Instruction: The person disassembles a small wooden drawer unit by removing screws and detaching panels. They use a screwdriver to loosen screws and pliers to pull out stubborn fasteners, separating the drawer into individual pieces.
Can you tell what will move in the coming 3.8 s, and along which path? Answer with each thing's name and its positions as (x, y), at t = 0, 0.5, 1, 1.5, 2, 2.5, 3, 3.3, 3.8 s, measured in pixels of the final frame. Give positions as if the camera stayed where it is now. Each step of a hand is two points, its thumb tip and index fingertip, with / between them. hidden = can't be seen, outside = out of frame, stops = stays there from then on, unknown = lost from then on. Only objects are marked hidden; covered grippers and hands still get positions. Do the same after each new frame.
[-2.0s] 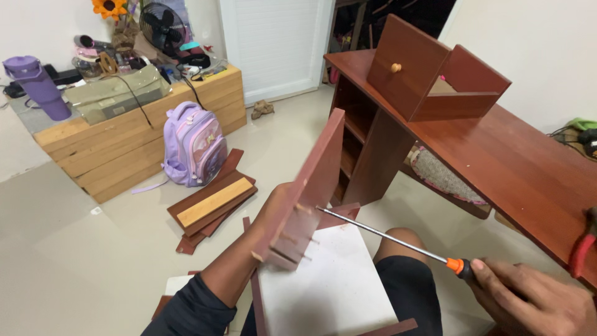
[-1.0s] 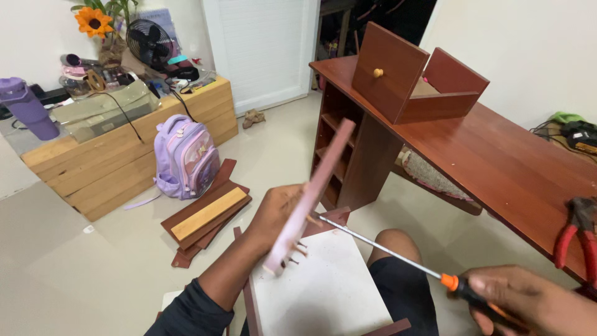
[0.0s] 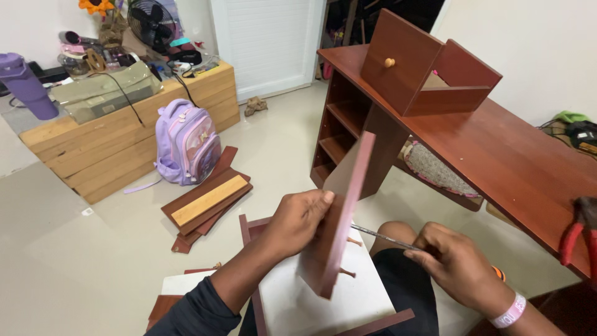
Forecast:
orange and black screwdriver: (438, 255) (443, 250) (444, 256) (457, 265) (457, 270) (460, 271) (456, 268) (454, 274) (450, 283)
red-brown drawer front panel: (338, 217) (335, 240) (326, 247) (333, 245) (325, 244) (338, 243) (333, 248) (343, 248) (337, 248)
left hand: (333, 194)/(328, 215) (326, 197)/(328, 223) (325, 206)/(346, 200) (337, 221)/(340, 209) (330, 206)/(340, 216) (334, 215)/(335, 221) (333, 196)/(339, 224) (327, 216)/(333, 219) (316, 248)/(331, 242)
right hand: (408, 255)/(418, 251) (385, 244)/(385, 236) (390, 244)/(391, 243) (395, 254)/(410, 247) (386, 259)/(395, 251) (385, 244)/(388, 245) (375, 251)/(381, 246) (377, 256)/(356, 231) (374, 253)/(350, 225)

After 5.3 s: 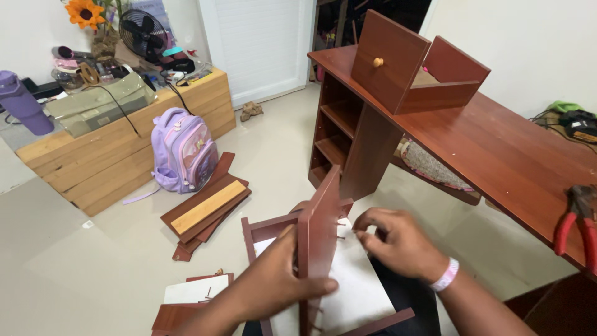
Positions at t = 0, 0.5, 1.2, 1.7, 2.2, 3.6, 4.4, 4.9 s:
orange and black screwdriver: hidden (394, 229) (369, 227) (361, 237) (350, 233) (351, 245) (348, 237) (356, 228)
red-brown drawer front panel: (319, 247) (297, 253) (306, 264) (311, 272) stops
small wooden knob: hidden (252, 228) (264, 219) (273, 213) (293, 209) (309, 220) (309, 222) (313, 227)
small metal knob screw: (354, 231) (349, 226) (331, 228) (318, 225) (309, 222) hidden hidden (323, 224)
left hand: (335, 286)/(315, 223) (270, 232)/(277, 209) (243, 220)/(251, 215) (261, 205)/(280, 202) (278, 196)/(304, 209) (303, 223)/(318, 210) (303, 226)/(317, 211) (308, 237)/(317, 218)
right hand: (358, 235)/(357, 233) (356, 228)/(352, 230) (339, 234)/(338, 234) (327, 234)/(329, 229) (315, 235)/(319, 231) (323, 238)/(332, 233) (330, 230)/(330, 233) (332, 224)/(344, 243)

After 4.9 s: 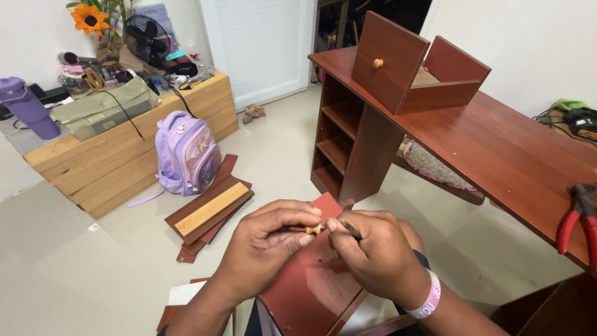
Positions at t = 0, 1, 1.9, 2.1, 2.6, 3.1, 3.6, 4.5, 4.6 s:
orange and black screwdriver: (354, 231) (358, 226) (353, 232) (354, 229) (423, 246) (392, 269) (383, 219) (263, 242) (275, 240)
red-brown drawer front panel: (312, 273) (312, 273) (312, 273) (312, 273) (310, 268) (305, 274) (237, 267) outside outside
small wooden knob: (312, 230) (318, 222) (320, 233) (317, 226) (295, 230) (304, 231) (219, 226) outside outside
small metal knob screw: (323, 227) (327, 225) (325, 231) (327, 228) (292, 227) (260, 227) (231, 226) hidden hidden
left hand: (307, 240)/(316, 221) (314, 230)/(316, 209) (310, 231)/(316, 221) (315, 235)/(317, 208) (302, 240)/(294, 233) (308, 244)/(302, 237) (223, 233)/(229, 226) outside outside
right hand: (331, 227)/(343, 246) (336, 224)/(345, 240) (332, 229)/(344, 243) (333, 227)/(346, 240) (422, 180)/(395, 194) (383, 271)/(384, 281) (368, 247)/(365, 248) (298, 264)/(283, 254) (299, 248)/(290, 245)

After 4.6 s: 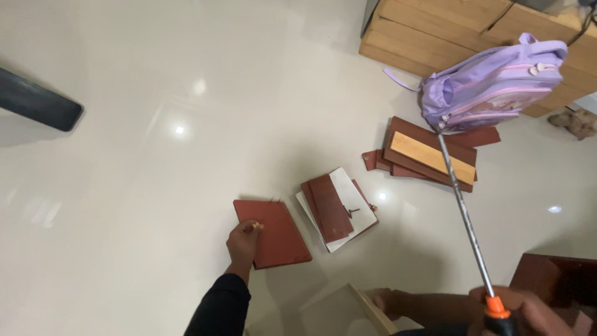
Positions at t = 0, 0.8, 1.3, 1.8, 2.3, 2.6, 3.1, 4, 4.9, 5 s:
orange and black screwdriver: (482, 266) (498, 298) (497, 299) outside outside outside outside outside outside outside
red-brown drawer front panel: (271, 233) (270, 235) (296, 231) (296, 231) (296, 231) (296, 231) (296, 231) (296, 231) hidden hidden
drawer body with white bottom: outside outside outside outside outside (452, 325) (464, 318) (538, 318) (503, 332) outside
small wooden knob: (256, 226) (259, 240) (274, 228) hidden hidden hidden hidden hidden hidden hidden
left hand: (262, 226)/(256, 224) (264, 240)/(260, 239) (275, 229)/(263, 217) (314, 213)/(311, 206) (542, 286)/(509, 225) (537, 290)/(508, 240) (555, 248)/(532, 263) outside outside outside
right hand: (497, 309)/(486, 287) (505, 327)/(499, 300) (507, 334)/(501, 303) outside outside outside outside outside outside outside

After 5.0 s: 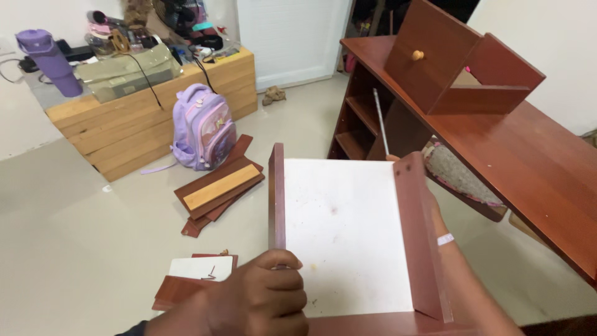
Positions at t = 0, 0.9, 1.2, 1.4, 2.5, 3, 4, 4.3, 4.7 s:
orange and black screwdriver: (386, 151) (423, 195) (427, 187) (428, 184) (411, 262) (408, 271) (406, 283) (420, 286) (417, 271)
drawer body with white bottom: (347, 238) (350, 182) (357, 191) (357, 188) (332, 201) (331, 206) (330, 207) (319, 199) (316, 204)
left hand: (300, 327)/(281, 320) (302, 175)/(314, 178) (294, 166)/(309, 186) (294, 161)/(307, 182) (318, 170)/(309, 188) (320, 179)/(310, 193) (321, 184)/(314, 198) (323, 198)/(316, 208) (319, 198)/(311, 212)
right hand: (391, 176)/(393, 161) (424, 209)/(423, 187) (424, 208)/(425, 185) (425, 215)/(433, 185) (461, 315)/(444, 271) (450, 323)/(436, 279) (445, 326)/(432, 285) (456, 319)/(444, 301) (482, 283)/(478, 258)

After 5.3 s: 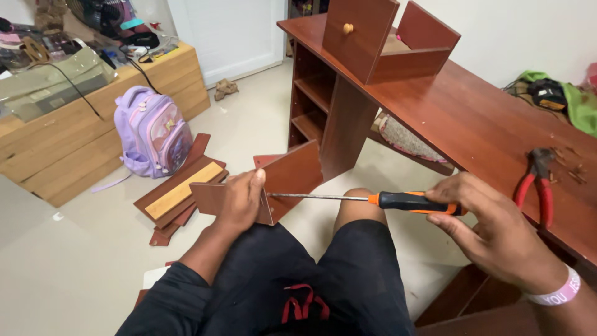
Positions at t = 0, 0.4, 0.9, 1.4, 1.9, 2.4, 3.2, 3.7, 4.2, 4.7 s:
orange and black screwdriver: (366, 199) (363, 200) (361, 204) (365, 213) (353, 215) (344, 219) (345, 213) (340, 205) (337, 205) (341, 216)
drawer body with white bottom: (267, 185) (264, 187) (263, 188) (261, 189) (253, 189) (246, 188) (240, 186) (241, 186) (239, 185) (239, 190)
left hand: (260, 172)/(258, 187) (261, 181)/(257, 196) (264, 187)/(262, 198) (270, 193)/(263, 201) (263, 190)/(257, 197) (265, 195)/(257, 209) (257, 181)/(247, 201) (253, 179)/(245, 198) (250, 179)/(242, 198) (259, 196)/(247, 203)
right hand: (433, 220)/(434, 198) (441, 184)/(430, 202) (439, 188)/(427, 197) (436, 199)/(426, 202) (405, 226)/(407, 208) (385, 225)/(387, 213) (404, 201)/(391, 208) (393, 191)/(389, 187) (395, 198)/(390, 194) (386, 209)/(387, 206)

